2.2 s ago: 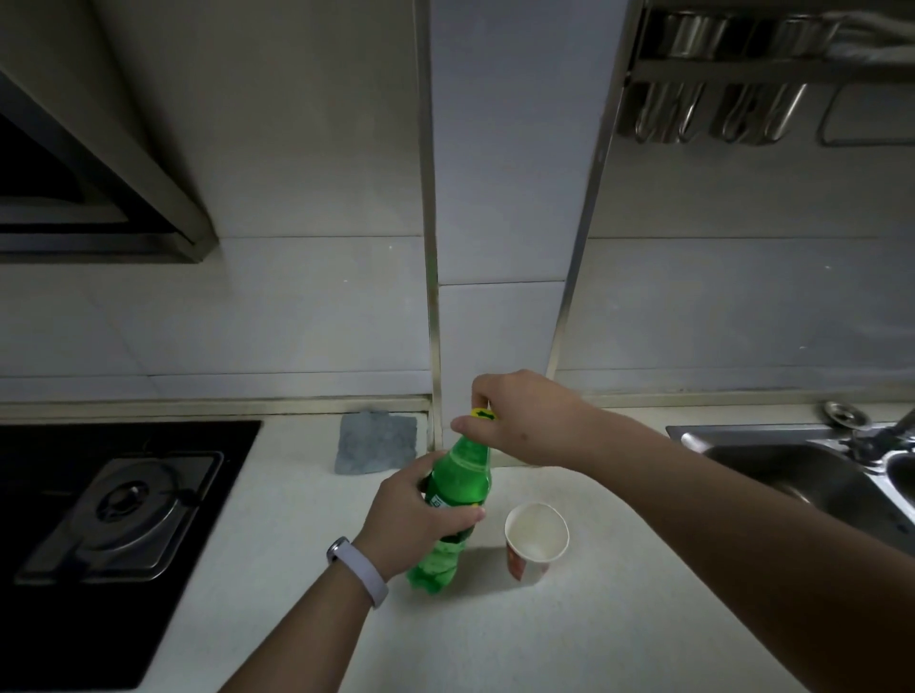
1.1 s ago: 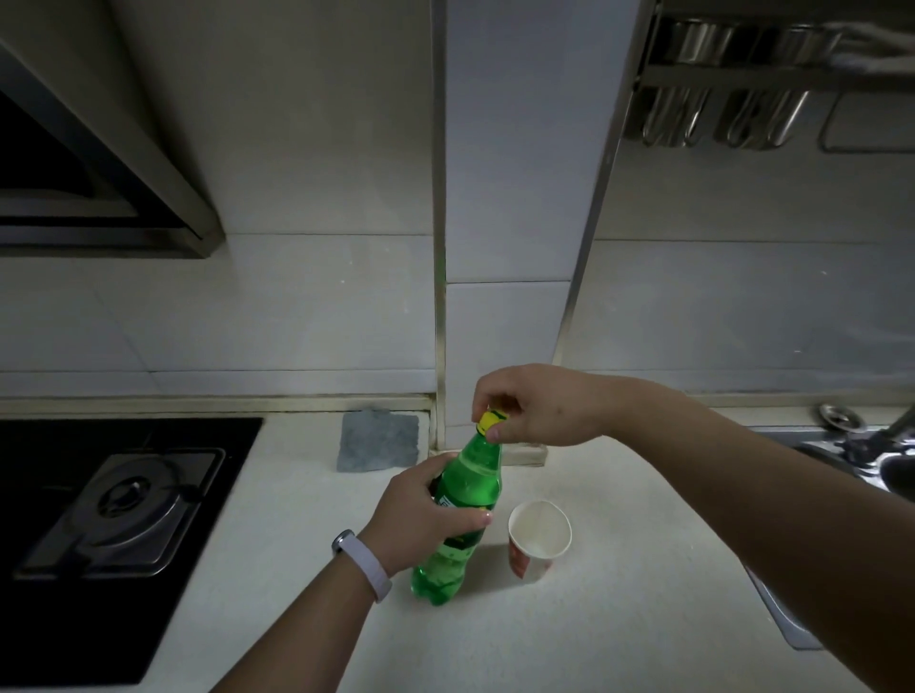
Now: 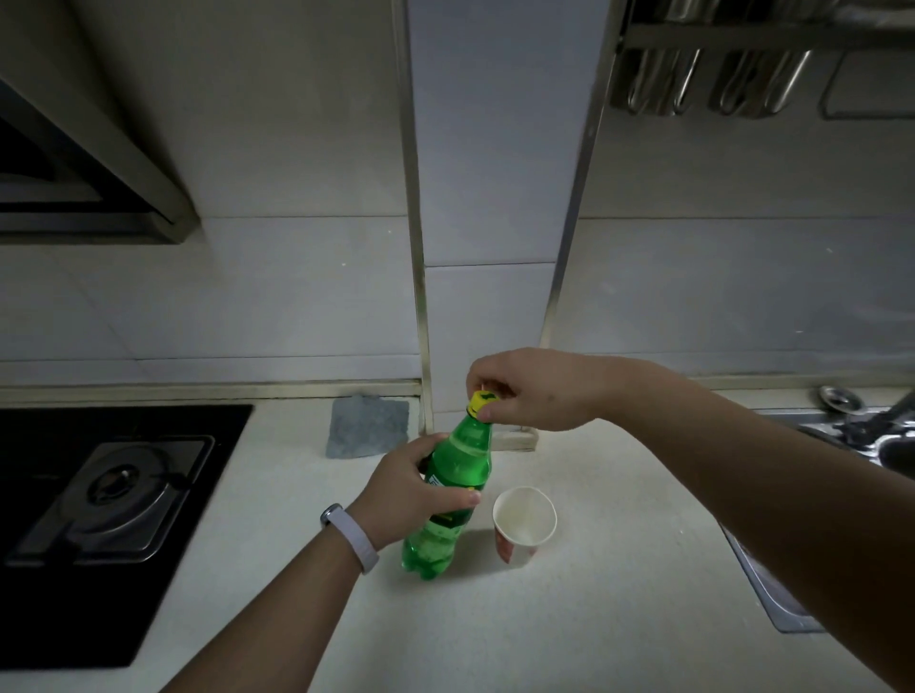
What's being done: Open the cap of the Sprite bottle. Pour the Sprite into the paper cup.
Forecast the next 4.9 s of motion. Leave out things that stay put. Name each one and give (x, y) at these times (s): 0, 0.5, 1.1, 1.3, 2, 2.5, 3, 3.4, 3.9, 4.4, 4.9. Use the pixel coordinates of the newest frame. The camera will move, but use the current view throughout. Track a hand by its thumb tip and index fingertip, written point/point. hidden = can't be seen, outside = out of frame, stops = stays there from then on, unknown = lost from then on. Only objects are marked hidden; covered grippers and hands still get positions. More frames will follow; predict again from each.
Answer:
green Sprite bottle: (450, 493) (459, 495) (446, 492) (437, 487) (416, 491) (428, 501) (443, 528) (436, 558) (438, 571) (438, 564) (440, 561)
yellow bottle cap: (482, 400) (492, 397) (481, 398) (477, 393) (458, 399) (491, 419) (553, 451) (576, 471) (584, 488) (592, 489) (594, 490)
left hand: (481, 499)/(472, 451) (489, 498)/(481, 454) (477, 494)/(468, 451) (469, 493)/(462, 448) (444, 500)/(443, 455) (455, 515)/(455, 463) (473, 545)/(475, 498) (466, 572)/(466, 537) (472, 580)/(465, 550) (476, 574)/(467, 545) (478, 572)/(467, 545)
right hand: (479, 409)/(478, 407) (476, 405)/(489, 399) (472, 409)/(464, 387) (461, 400)/(467, 388) (440, 407)/(450, 400) (490, 427)/(476, 412) (550, 464)/(543, 445) (573, 480)/(567, 464) (581, 494)/(576, 481) (588, 496)/(583, 483) (593, 496)/(586, 484)

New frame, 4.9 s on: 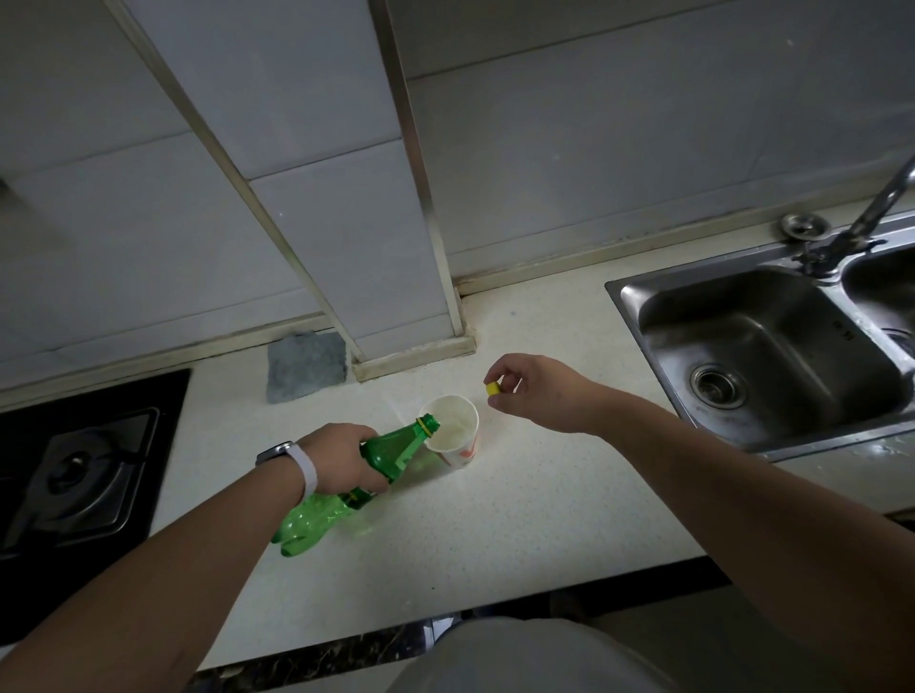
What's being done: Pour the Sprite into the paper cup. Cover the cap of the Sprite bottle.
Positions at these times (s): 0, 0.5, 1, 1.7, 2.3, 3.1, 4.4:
green Sprite bottle: (353, 486) (349, 491) (346, 494) (344, 494) (346, 491) (371, 476) (347, 447)
yellow bottle cap: (492, 389) (495, 392) (495, 398) (494, 401) (492, 401) (464, 390) (335, 372)
left hand: (389, 488)/(385, 464) (389, 493)/(381, 467) (388, 496)/(379, 471) (388, 496)/(378, 472) (387, 492)/(378, 469) (400, 482)/(396, 445) (374, 452)/(358, 395)
right hand: (489, 395)/(485, 384) (491, 400)/(488, 387) (490, 405)/(488, 393) (490, 408)/(487, 395) (488, 408)/(485, 395) (461, 401)/(457, 380) (349, 366)/(308, 377)

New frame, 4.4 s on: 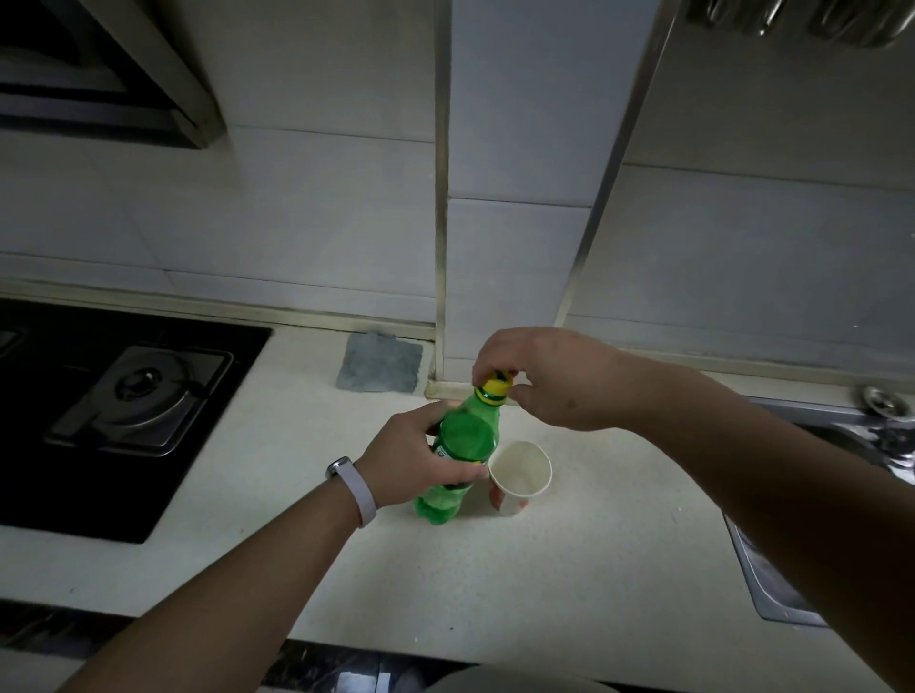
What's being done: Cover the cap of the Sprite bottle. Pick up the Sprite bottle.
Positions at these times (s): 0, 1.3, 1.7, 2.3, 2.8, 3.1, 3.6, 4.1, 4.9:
green Sprite bottle: (459, 457) (447, 469) (443, 473) (454, 476) (459, 479) (461, 473) (448, 469) (453, 446) (447, 380)
yellow bottle cap: (495, 387) (486, 394) (480, 400) (499, 391) (514, 396) (514, 397) (511, 399) (480, 362) (411, 261)
left hand: (487, 472)/(479, 413) (476, 486)/(471, 428) (471, 488)/(467, 433) (484, 481)/(482, 435) (493, 486)/(487, 438) (490, 483)/(487, 436) (491, 472)/(468, 431) (479, 460)/(467, 402) (481, 379)/(451, 342)
right hand: (509, 386)/(470, 382) (465, 405)/(494, 396) (474, 410)/(456, 389) (487, 399)/(472, 378) (497, 393)/(509, 394) (510, 406)/(494, 386) (498, 398)/(521, 409) (485, 371)/(491, 374) (489, 405)/(447, 430)

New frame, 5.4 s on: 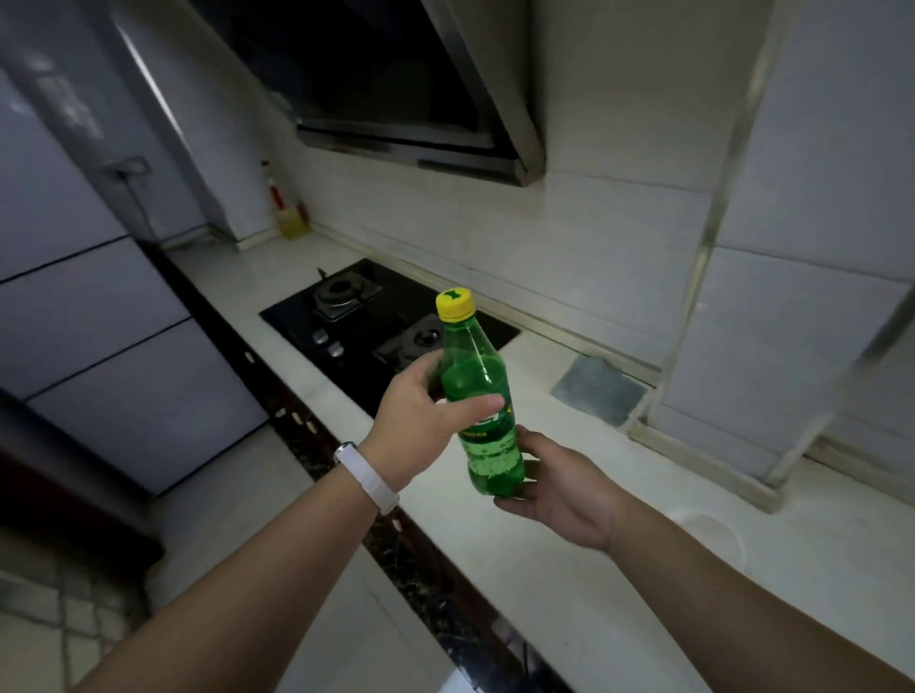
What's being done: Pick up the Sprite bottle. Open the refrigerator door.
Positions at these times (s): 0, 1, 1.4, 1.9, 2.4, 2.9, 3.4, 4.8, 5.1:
green Sprite bottle: (480, 400) (17, 440) outside outside outside outside outside outside outside
yellow bottle cap: (456, 304) outside outside outside outside outside outside outside outside
white upper refrigerator door: (40, 186) (40, 186) (40, 186) (40, 186) (40, 186) (40, 186) (40, 186) outside outside
left hand: (500, 399)/(481, 362) outside outside outside outside outside outside outside outside
right hand: (513, 430)/(488, 438) (68, 451)/(64, 467) (4, 438)/(9, 459) (5, 351)/(1, 372) outside outside outside outside outside

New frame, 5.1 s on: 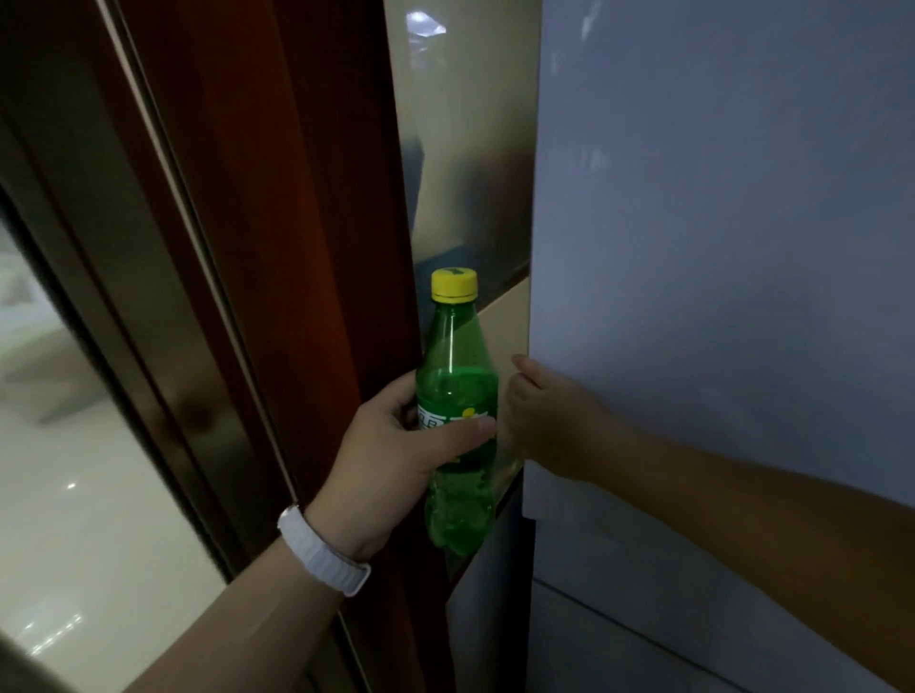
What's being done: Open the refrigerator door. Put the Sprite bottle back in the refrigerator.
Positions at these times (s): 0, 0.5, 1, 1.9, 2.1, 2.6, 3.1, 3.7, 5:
green Sprite bottle: (459, 421) (366, 527) (384, 657) hidden hidden hidden hidden hidden outside
yellow bottle cap: (455, 284) (356, 381) (384, 469) hidden hidden hidden hidden hidden outside
white upper refrigerator door: (722, 286) (796, 385) outside hidden hidden hidden hidden hidden hidden
left hand: (488, 431)/(478, 387) (404, 551)/(406, 480) (426, 679)/(436, 598) unknown
right hand: (521, 424)/(524, 400) (519, 514)/(536, 505) outside unknown

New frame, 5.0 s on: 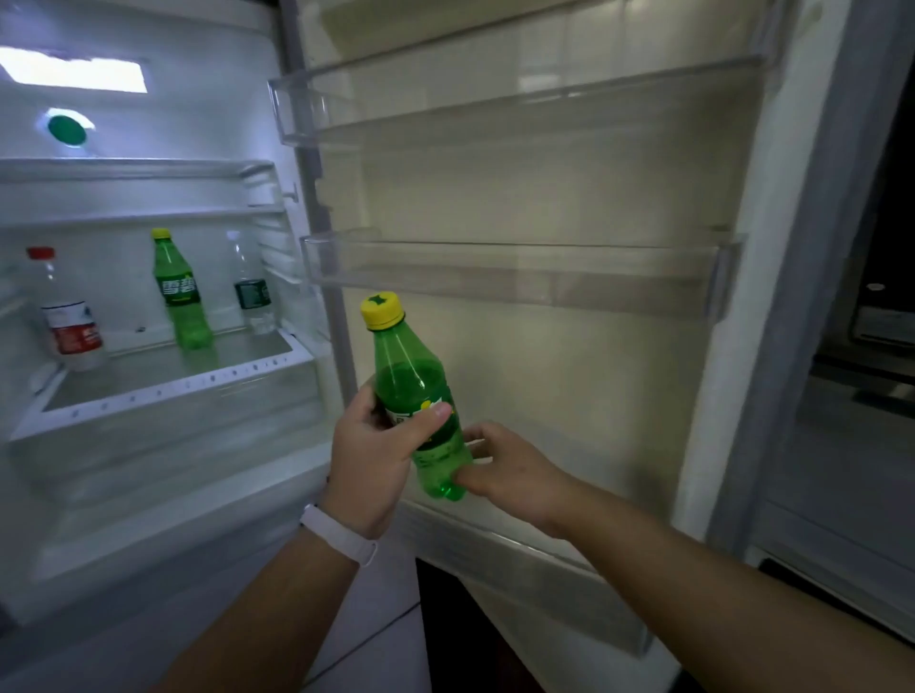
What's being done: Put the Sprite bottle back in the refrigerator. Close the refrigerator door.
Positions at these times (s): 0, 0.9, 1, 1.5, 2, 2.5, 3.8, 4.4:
green Sprite bottle: (419, 404) (430, 434) (428, 435) (414, 436) (420, 440) (420, 440) hidden hidden
yellow bottle cap: (382, 310) (436, 356) (430, 358) (410, 360) (425, 368) (425, 368) hidden hidden
white upper refrigerator door: (543, 300) (543, 300) (543, 300) (543, 300) (543, 300) (536, 306) (178, 424) (108, 383)
left hand: (445, 409)/(424, 381) (443, 450)/(438, 413) (436, 448)/(435, 412) (422, 443)/(400, 396) (536, 459)/(538, 448) (770, 525)/(694, 436) outside outside
right hand: (449, 472)/(452, 445) (435, 492)/(438, 488) (432, 493)/(438, 488) (467, 475)/(468, 461) (720, 465)/(717, 458) (778, 499)/(826, 407) outside outside

